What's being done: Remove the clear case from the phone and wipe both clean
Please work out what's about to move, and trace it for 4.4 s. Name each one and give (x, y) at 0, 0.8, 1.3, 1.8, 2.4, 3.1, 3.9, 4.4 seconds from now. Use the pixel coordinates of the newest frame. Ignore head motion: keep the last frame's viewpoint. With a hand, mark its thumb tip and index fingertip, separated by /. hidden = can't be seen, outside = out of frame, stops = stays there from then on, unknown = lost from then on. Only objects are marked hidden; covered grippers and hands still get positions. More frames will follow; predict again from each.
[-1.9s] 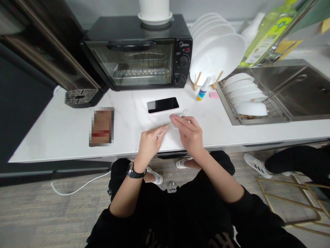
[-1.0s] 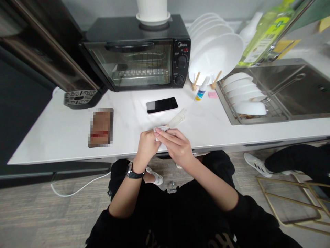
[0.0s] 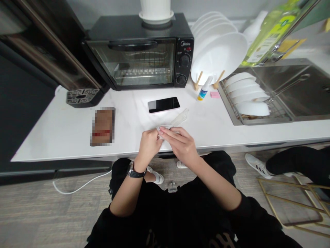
small gray cleaning cloth: (161, 132) (184, 121) (191, 121) (172, 129) (188, 120) (186, 121) (174, 128) (186, 122)
left hand: (164, 131)/(166, 136) (172, 123)/(173, 120) (176, 121)/(182, 117) (175, 123)/(182, 118) (177, 122)/(182, 118) (175, 122)/(182, 118) stops
right hand: (170, 137)/(159, 129) (190, 120)/(181, 114) (196, 127)/(192, 115) (174, 140)/(171, 134) (193, 126)/(190, 117) (189, 129)/(186, 122) (180, 135)/(177, 129) (191, 130)/(188, 122)

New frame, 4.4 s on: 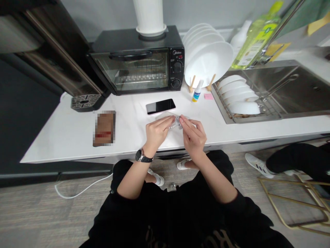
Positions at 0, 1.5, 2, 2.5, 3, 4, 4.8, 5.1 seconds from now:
small gray cleaning cloth: (178, 121) (166, 130) (182, 121) (168, 127) (179, 120) (177, 119) (164, 127) (177, 119)
right hand: (184, 128)/(179, 120) (170, 138)/(164, 131) (188, 126)/(184, 117) (172, 136)/(167, 128) (186, 125)/(181, 118) (185, 125)/(179, 117) (170, 134)/(164, 126) (185, 124)/(178, 116)

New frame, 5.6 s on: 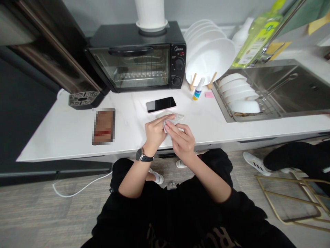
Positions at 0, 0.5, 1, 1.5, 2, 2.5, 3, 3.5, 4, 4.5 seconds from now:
clear phone case: (170, 118) (170, 119) (171, 119) (172, 122) (171, 125) (170, 123) (170, 125) (170, 125) (170, 122) (170, 122)
small gray cleaning cloth: (167, 125) (182, 116) (168, 125) (190, 118) (186, 117) (161, 126) (169, 121) (179, 115) (163, 127) (179, 114)
left hand: (168, 121)/(175, 117) (168, 121)/(176, 116) (168, 121)/(176, 118) (172, 122)/(170, 115) (165, 127)/(168, 126) (163, 128)/(166, 132) (165, 128)/(169, 130) (167, 128)/(170, 126) (163, 128)/(166, 134) (167, 128)/(170, 126)
right hand: (172, 133)/(166, 125) (190, 119)/(184, 109) (173, 132)/(168, 125) (190, 118)/(187, 111) (192, 118)/(186, 110) (170, 132)/(159, 122) (180, 127)/(168, 116) (185, 120)/(175, 110) (172, 131)/(160, 122) (186, 120)/(175, 109)

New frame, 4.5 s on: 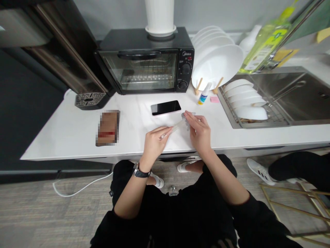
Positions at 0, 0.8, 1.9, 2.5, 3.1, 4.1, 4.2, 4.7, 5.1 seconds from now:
small gray cleaning cloth: (185, 118) (187, 118) (186, 118) (165, 133) (186, 119) (188, 118) (187, 119) (165, 133) (187, 117)
left hand: (172, 132)/(175, 130) (171, 133)/(175, 129) (171, 133)/(175, 129) (162, 133)/(165, 141) (171, 133)/(176, 130) (170, 133)/(175, 130) (171, 133)/(175, 130) (162, 134)/(164, 142) (170, 133)/(175, 130)
right hand: (191, 124)/(182, 113) (193, 123)/(184, 111) (194, 121)/(185, 110) (169, 143)/(161, 130) (193, 124)/(184, 112) (195, 123)/(186, 111) (196, 123)/(187, 110) (169, 143)/(159, 131) (194, 122)/(185, 110)

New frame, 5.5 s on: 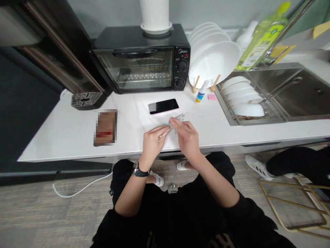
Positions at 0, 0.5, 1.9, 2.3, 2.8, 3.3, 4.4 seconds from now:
small gray cleaning cloth: (174, 125) (170, 125) (184, 117) (164, 131) (182, 122) (188, 122) (190, 121)
left hand: (167, 131)/(171, 132) (166, 131)/(170, 133) (169, 131)/(173, 128) (160, 132)/(162, 141) (170, 126)/(169, 124) (175, 123)/(183, 118) (175, 124)/(184, 118)
right hand: (179, 130)/(168, 119) (179, 131)/(167, 120) (191, 121)/(181, 109) (167, 143)/(155, 131) (188, 123)/(178, 113) (196, 126)/(190, 112) (196, 128)/(190, 112)

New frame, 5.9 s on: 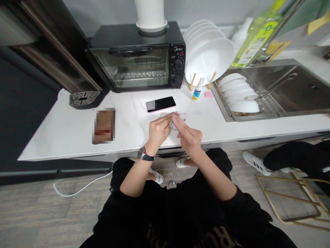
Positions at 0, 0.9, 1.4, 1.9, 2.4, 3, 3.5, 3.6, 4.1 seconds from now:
small gray cleaning cloth: (175, 124) (175, 122) (184, 116) (173, 124) (184, 117) (175, 124) (183, 116) (183, 116) (177, 121)
right hand: (183, 130)/(172, 119) (184, 129)/(177, 119) (191, 121)/(188, 107) (181, 130)/(175, 120) (191, 123)/(185, 107) (183, 129)/(175, 119) (189, 123)/(184, 106) (190, 124)/(184, 107) (186, 126)/(179, 113)

